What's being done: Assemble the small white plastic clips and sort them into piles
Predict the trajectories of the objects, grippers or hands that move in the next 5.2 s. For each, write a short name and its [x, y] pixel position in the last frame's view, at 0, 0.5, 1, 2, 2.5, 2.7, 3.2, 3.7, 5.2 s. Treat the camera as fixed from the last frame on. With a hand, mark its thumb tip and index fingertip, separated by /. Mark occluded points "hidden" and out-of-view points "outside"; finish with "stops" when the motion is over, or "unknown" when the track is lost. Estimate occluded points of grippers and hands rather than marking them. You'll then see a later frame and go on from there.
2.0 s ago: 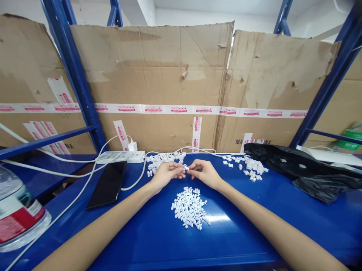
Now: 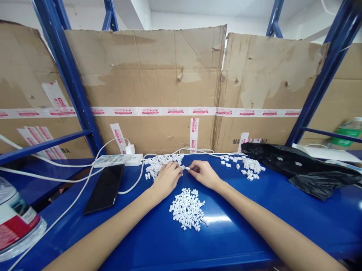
small white plastic clip: [187, 168] [187, 168] [187, 168] [185, 171] [185, 172] [184, 173] [184, 173] [184, 174] [180, 173]
right hand: [189, 171]/[189, 172] [189, 171]/[190, 172] [190, 171]/[190, 173] [186, 173]/[187, 174] [185, 174]/[187, 175] [185, 175]/[186, 176] [186, 176]/[187, 177] [188, 177]/[187, 177] [182, 191]/[182, 192]

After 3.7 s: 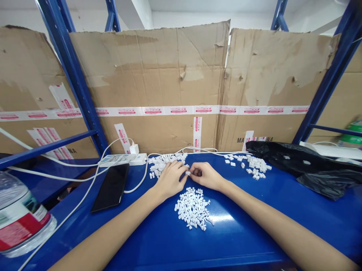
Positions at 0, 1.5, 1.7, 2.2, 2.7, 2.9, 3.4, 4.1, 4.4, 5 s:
small white plastic clip: [188, 173] [184, 172] [184, 172] [185, 172] [186, 166] [187, 165] stops
left hand: [186, 174]/[188, 174] [183, 175]/[183, 175] [183, 175]/[184, 175] [184, 175]/[185, 175] [186, 168]/[186, 168] [187, 168]/[187, 167] stops
right hand: [192, 176]/[191, 176] [187, 190]/[186, 191] [187, 188]/[188, 189] [186, 185]/[187, 186] [190, 170]/[189, 168] stops

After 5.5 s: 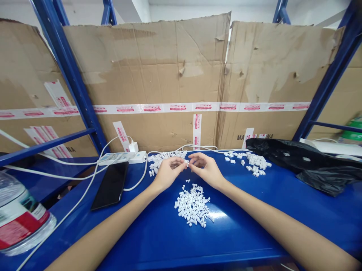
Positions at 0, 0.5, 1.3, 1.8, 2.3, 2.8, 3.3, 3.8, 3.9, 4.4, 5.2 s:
tiny white plastic clip insert: [188, 181] [188, 181] [188, 181] [188, 181] [188, 181] [188, 181] [188, 181] [188, 181] [188, 181] [188, 179] [186, 163]
left hand: [188, 165]/[186, 164] [188, 165]/[187, 165] [189, 167]/[186, 165] [188, 168]/[187, 166] [184, 167]/[183, 166] [172, 162]/[172, 161] [172, 163]/[172, 161] [187, 172]/[187, 175] [189, 176]/[188, 179] [188, 179]/[188, 181] [186, 165]/[187, 166]
right hand: [189, 165]/[188, 159] [187, 166]/[185, 164] [187, 166]/[185, 165] [187, 166]/[185, 166] [189, 165]/[187, 163] [218, 157]/[223, 158] [215, 159]/[212, 159] [192, 171]/[192, 169] [193, 171]/[193, 170] [192, 170]/[193, 169] [185, 172]/[192, 168]

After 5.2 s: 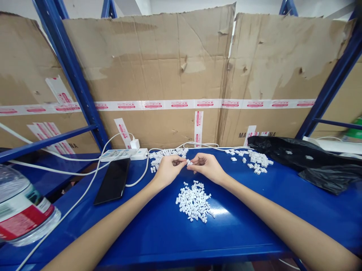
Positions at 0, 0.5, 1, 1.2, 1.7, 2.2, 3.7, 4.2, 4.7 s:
small white plastic clip: [190, 163] [190, 162] [189, 163] [189, 163] [189, 163] [190, 163] [188, 162] [180, 160] [181, 162]
left hand: [187, 162]/[188, 163] [186, 162]/[188, 162] [185, 163]/[188, 163] [185, 163]/[189, 163] [185, 164]/[189, 164] [186, 165]/[190, 165] [188, 166]/[188, 165] [180, 161]/[181, 161] [180, 163]/[183, 163]
right hand: [187, 169]/[193, 165] [187, 169]/[194, 165] [187, 167]/[192, 166] [187, 168]/[193, 167] [187, 167]/[192, 167] [187, 168]/[192, 166] [188, 165]/[186, 163] [187, 173]/[187, 176] [185, 185]/[180, 182]

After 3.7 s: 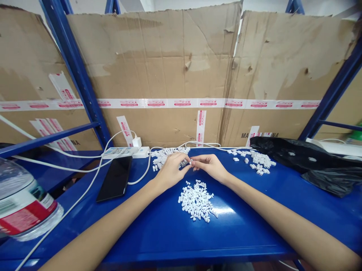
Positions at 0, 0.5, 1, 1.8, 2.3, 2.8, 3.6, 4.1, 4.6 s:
small white plastic clip: [191, 161] [183, 159] [184, 161] [186, 162] [186, 161] [187, 161] [190, 164] stops
left hand: [191, 165]/[190, 164] [182, 160]/[184, 160] [183, 162]/[185, 162] [185, 163]/[187, 164] [185, 164]/[187, 164] [186, 164]/[188, 161] [189, 165]/[192, 163] [191, 166]/[194, 165] [190, 166]/[194, 167]
right hand: [191, 164]/[189, 162] [189, 172]/[190, 175] [188, 184]/[183, 181] [188, 185]/[184, 183] [189, 184]/[189, 182] [191, 165]/[192, 163] [191, 167]/[194, 164] [191, 167]/[193, 161] [191, 167]/[191, 164]

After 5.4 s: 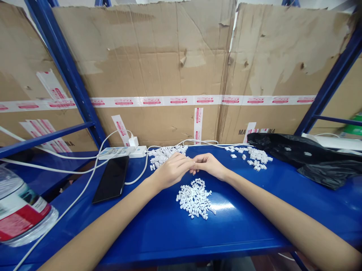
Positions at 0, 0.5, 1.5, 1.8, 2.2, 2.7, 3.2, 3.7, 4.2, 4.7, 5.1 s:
left hand: [188, 167]/[197, 168] [189, 168]/[198, 168] [184, 159]/[187, 156] [171, 154]/[173, 152] [174, 155]/[173, 152] [183, 157]/[185, 157] [181, 158]/[184, 159] stops
right hand: [190, 166]/[190, 170] [191, 167]/[191, 171] [192, 158]/[190, 158] [209, 153]/[213, 149] [222, 149]/[234, 145] [228, 147]/[237, 147] [227, 149]/[233, 149] [214, 150]/[216, 149] [214, 150]/[215, 151] [214, 152]/[215, 152] [215, 149]/[217, 150]

